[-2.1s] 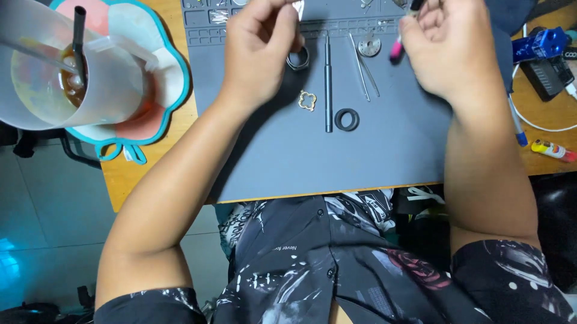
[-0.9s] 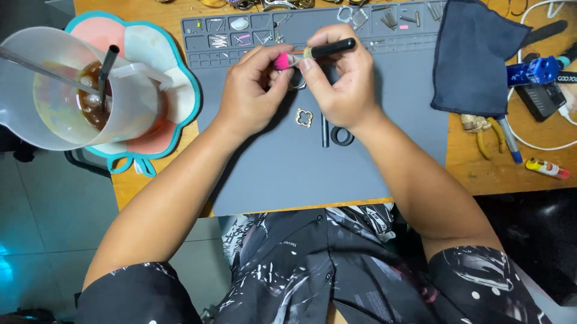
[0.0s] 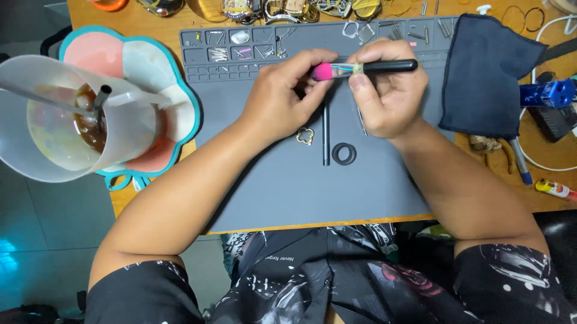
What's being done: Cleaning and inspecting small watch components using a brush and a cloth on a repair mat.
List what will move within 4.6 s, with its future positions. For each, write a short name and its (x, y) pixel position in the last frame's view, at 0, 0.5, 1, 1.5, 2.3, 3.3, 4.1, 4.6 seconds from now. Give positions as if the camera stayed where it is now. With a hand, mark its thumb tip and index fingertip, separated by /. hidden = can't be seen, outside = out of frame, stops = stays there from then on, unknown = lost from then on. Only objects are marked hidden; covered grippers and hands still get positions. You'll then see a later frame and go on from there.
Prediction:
black-handled brush with pink bristles: (363, 68) (369, 73) (398, 53) (370, 64) (372, 79) (390, 63) (386, 65) (407, 99)
small silver watch movement with dial: (308, 75) (326, 62) (329, 64) hidden hidden (328, 73) (336, 74) (337, 88)
left hand: (327, 82)/(334, 62) (325, 75)/(333, 52) (334, 77)/(338, 52) (330, 78)/(334, 55) (338, 83)/(341, 58) (337, 84)/(338, 59) (342, 89)/(346, 56) (349, 99)/(337, 78)
right hand: (357, 74)/(364, 58) (364, 70)/(373, 58) (386, 58)/(394, 48) (368, 66)/(373, 56) (369, 75)/(378, 64) (378, 68)/(389, 59) (386, 66)/(386, 54) (405, 98)/(403, 54)

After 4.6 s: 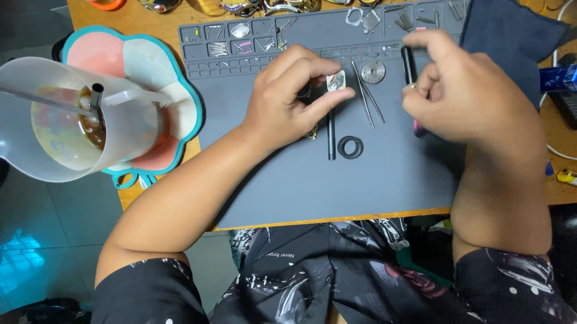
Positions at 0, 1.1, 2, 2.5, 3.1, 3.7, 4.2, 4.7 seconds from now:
black-handled brush with pink bristles: (413, 90) (401, 94) stops
small silver watch movement with dial: (336, 81) (349, 91) (343, 96) (345, 96) (349, 85) (348, 84) (354, 81) (340, 86)
gold clover-shaped watch case: (312, 132) (312, 132) (312, 132) (312, 132) (312, 132) (313, 130) (322, 119) (327, 78)
left hand: (349, 92)/(336, 70) (351, 98)/(356, 81) (342, 109)/(359, 56) (326, 113)/(336, 73) (306, 139)/(301, 124) (306, 136)/(306, 128) (318, 124)/(319, 122) (324, 90)/(334, 83)
right hand: (411, 89)/(408, 42) (362, 88)/(363, 83) (345, 104)/(344, 89) (345, 103)/(346, 87) (347, 88)/(349, 73) (345, 89)/(349, 72) (351, 84)/(357, 68) (335, 93)/(343, 74)

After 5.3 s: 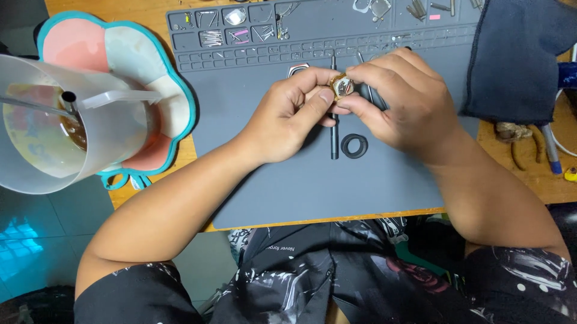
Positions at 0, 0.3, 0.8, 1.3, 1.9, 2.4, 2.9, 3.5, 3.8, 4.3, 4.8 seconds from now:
black-handled brush with pink bristles: hidden hidden hidden (414, 90) (416, 64) (397, 88) (396, 88) (421, 95) (428, 103) stops
small silver watch movement with dial: (344, 86) (344, 86) (343, 86) (334, 89) (333, 93) (339, 97) (336, 94) (326, 81) (328, 89) (321, 105) (314, 121)
gold clover-shaped watch case: (341, 86) (343, 84) (342, 84) (334, 86) (333, 91) (339, 98) (336, 94) (326, 82) (329, 88) (320, 113) (314, 121)
left hand: (331, 94)/(348, 85) (332, 95)/(347, 90) (333, 99)/(346, 90) (335, 97)/(336, 96) (333, 101)/(337, 91) (345, 117)/(351, 83) (340, 112)/(350, 80) (332, 93)/(343, 73) (332, 94)/(335, 82) (316, 123)/(314, 109) (335, 117)/(328, 100)
right hand: (337, 93)/(352, 76) (339, 91)/(352, 86) (336, 95)/(348, 90) (431, 35)/(422, 32) (412, 60)/(417, 53) (396, 94)/(406, 79) (395, 91)/(401, 76) (419, 78)/(418, 49) (398, 24)/(405, 25) (380, 19)/(389, 28) (382, 55)/(385, 61)

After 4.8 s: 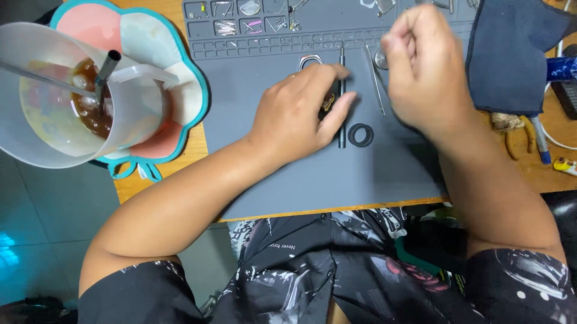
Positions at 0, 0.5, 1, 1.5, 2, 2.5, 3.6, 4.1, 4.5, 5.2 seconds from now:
dark navy cleaning cloth: (512, 56) (512, 56) (520, 43) (390, 77) (398, 73) (430, 96) (393, 97) (396, 93) (397, 105) (400, 113)
thin watch winding stem with crown: hidden (365, 103) (361, 94) (348, 97) (357, 102) (363, 99) (373, 93) (373, 94) (378, 103) (383, 105)
left hand: (349, 97)/(342, 81) (361, 107)/(361, 105) (350, 98)/(347, 101) (346, 103)/(346, 100) (356, 109)/(352, 110) (359, 95)/(363, 93) (364, 94)/(371, 93) (363, 94)/(373, 95) (371, 103)/(376, 99) (373, 108)/(382, 104)
right hand: (391, 41)/(394, 47) (372, 96)/(375, 103) (476, 78)/(491, 70) (378, 110)/(366, 105) (377, 99)/(367, 99) (422, 81)/(407, 94) (405, 78)/(394, 92) (411, 71)/(390, 80) (390, 85)/(393, 92) (381, 104)/(387, 105)

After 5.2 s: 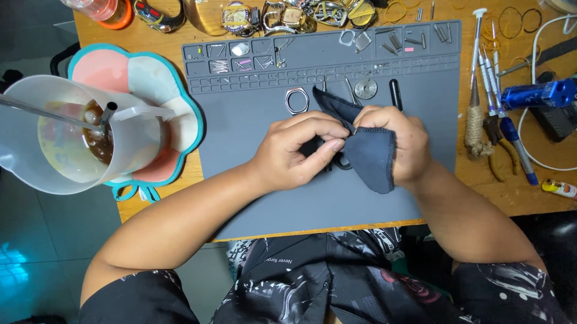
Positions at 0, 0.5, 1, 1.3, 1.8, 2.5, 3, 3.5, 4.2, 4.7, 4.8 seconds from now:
dark navy cleaning cloth: (365, 144) (356, 150) (351, 150) (341, 168) (372, 153) hidden hidden hidden hidden (514, 27) (514, 27)
thin watch winding stem with crown: (348, 138) (350, 144) (349, 152) (349, 158) (340, 133) (327, 106) (338, 123) (367, 87) (361, 92) (359, 96) (356, 100)
left hand: (340, 140)/(347, 137) (343, 144)/(352, 142) (344, 151)/(352, 146) (341, 158)/(348, 158) (332, 132)/(333, 137) (318, 108)/(317, 111) (330, 119)/(330, 128) (296, 115)/(297, 99) (313, 124)/(292, 128) (315, 128)/(298, 128) (315, 129)/(303, 128)
right hand: (352, 135)/(357, 136) (350, 146)/(355, 145) (348, 157)/(354, 160) (340, 167)/(354, 161) (395, 136)/(405, 124) (529, 40)/(541, 47) (346, 120)/(340, 118) (376, 87)/(376, 90) (365, 91)/(369, 90) (365, 94)/(366, 96) (361, 97)/(361, 97)

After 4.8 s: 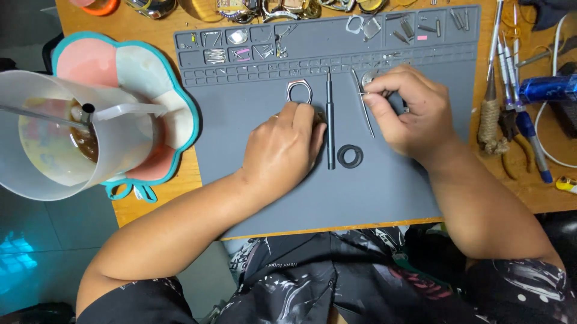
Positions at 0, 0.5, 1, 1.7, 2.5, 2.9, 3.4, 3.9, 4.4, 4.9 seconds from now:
small silver watch movement with dial: (318, 116) (332, 116) (336, 113) (336, 112) (337, 112) (335, 110) (335, 111) (337, 114) (338, 116) (336, 111)
gold clover-shaped watch case: (318, 115) (333, 114) (337, 108) (336, 108) (336, 108) (335, 106) (333, 108) (337, 111) (337, 113) (335, 108)
thin watch winding stem with crown: (362, 94) (347, 112) (350, 110) (350, 110) (349, 113) (348, 109) (348, 111) (350, 114) (349, 117) (347, 108)
left hand: (317, 124)/(304, 123) (331, 119)/(337, 106) (333, 116)/(344, 103) (332, 116)/(343, 101) (333, 116)/(342, 103) (331, 113)/(340, 102) (332, 113)/(340, 101) (333, 118)/(341, 101) (334, 119)/(342, 106) (333, 115)/(340, 100)
right hand: (368, 90)/(368, 90) (358, 107)/(357, 106) (357, 111)/(359, 105) (356, 112)/(356, 106) (350, 116)/(354, 110) (349, 116)/(351, 106) (353, 107)/(356, 108) (355, 109)/(358, 117) (354, 115)/(359, 124) (359, 109)/(357, 108)

